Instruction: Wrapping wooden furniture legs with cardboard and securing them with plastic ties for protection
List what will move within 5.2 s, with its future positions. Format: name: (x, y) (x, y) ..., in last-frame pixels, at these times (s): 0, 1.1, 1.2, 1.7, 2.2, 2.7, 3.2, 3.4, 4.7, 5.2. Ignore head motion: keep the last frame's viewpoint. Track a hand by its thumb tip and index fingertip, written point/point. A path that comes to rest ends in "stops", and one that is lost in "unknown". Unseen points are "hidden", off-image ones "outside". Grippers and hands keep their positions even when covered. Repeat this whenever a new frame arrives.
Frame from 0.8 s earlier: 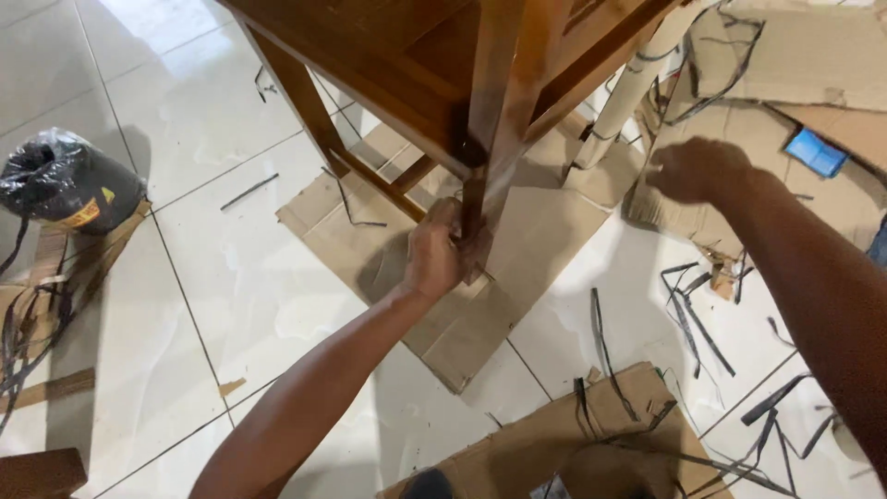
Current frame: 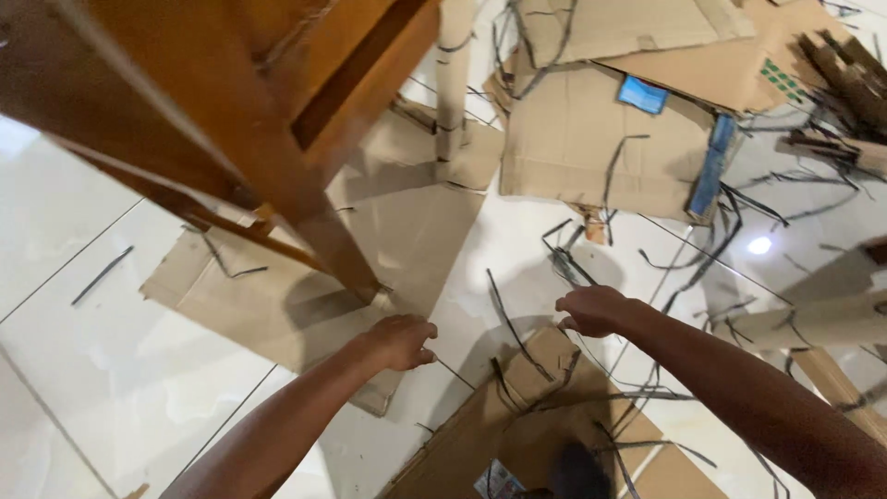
large creased cardboard sheet: (603, 146) (603, 146) (594, 145) (621, 145) (646, 151) (646, 155) (666, 151) stops
small cardboard piece with red and yellow print on one side: (495, 91) (495, 91) (495, 91) (495, 91) (495, 91) (495, 91) (495, 91) (495, 91) (589, 42) (586, 146)
left hand: (433, 352)/(432, 336) (438, 320)/(438, 289) (435, 318)/(437, 287) (436, 305)/(437, 273) (435, 310)/(438, 276) (441, 303)/(444, 270) (439, 314)/(440, 281) (433, 321)/(439, 285) (440, 330)/(451, 295) (530, 236)/(505, 217)
right hand: (565, 323)/(562, 313) (527, 225)/(522, 215) (527, 218)/(520, 208) (592, 228)/(591, 222) (653, 237)/(661, 224) (637, 253)/(645, 256) (511, 327)/(506, 323) (534, 421)/(495, 398) (601, 110)/(590, 112) (626, 248)/(617, 239)

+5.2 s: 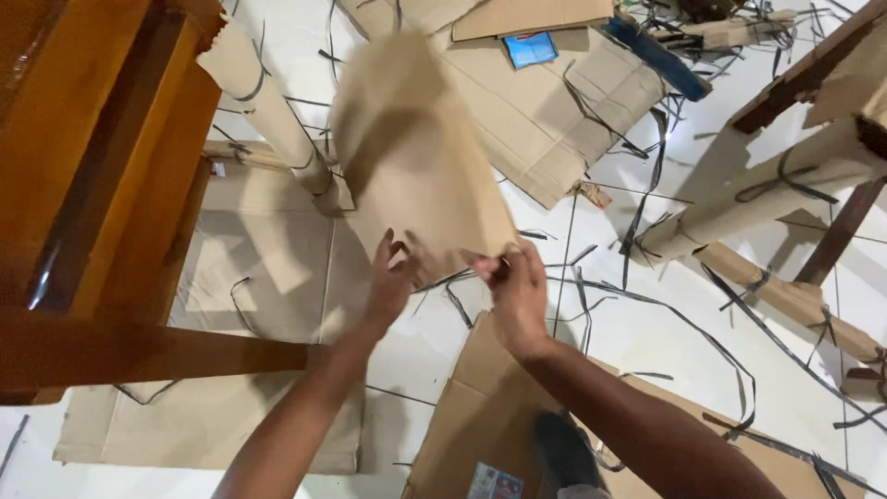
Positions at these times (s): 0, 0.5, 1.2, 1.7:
small cardboard piece with red and yellow print on one side: (416, 164) (494, 189) (490, 208) (458, 217)
left hand: (420, 252)/(395, 232) (459, 291)/(465, 252) (473, 304)/(475, 279) (383, 281)/(336, 263)
right hand: (513, 244)/(501, 236) (531, 300)/(533, 287) (672, 498)/(686, 484) outside

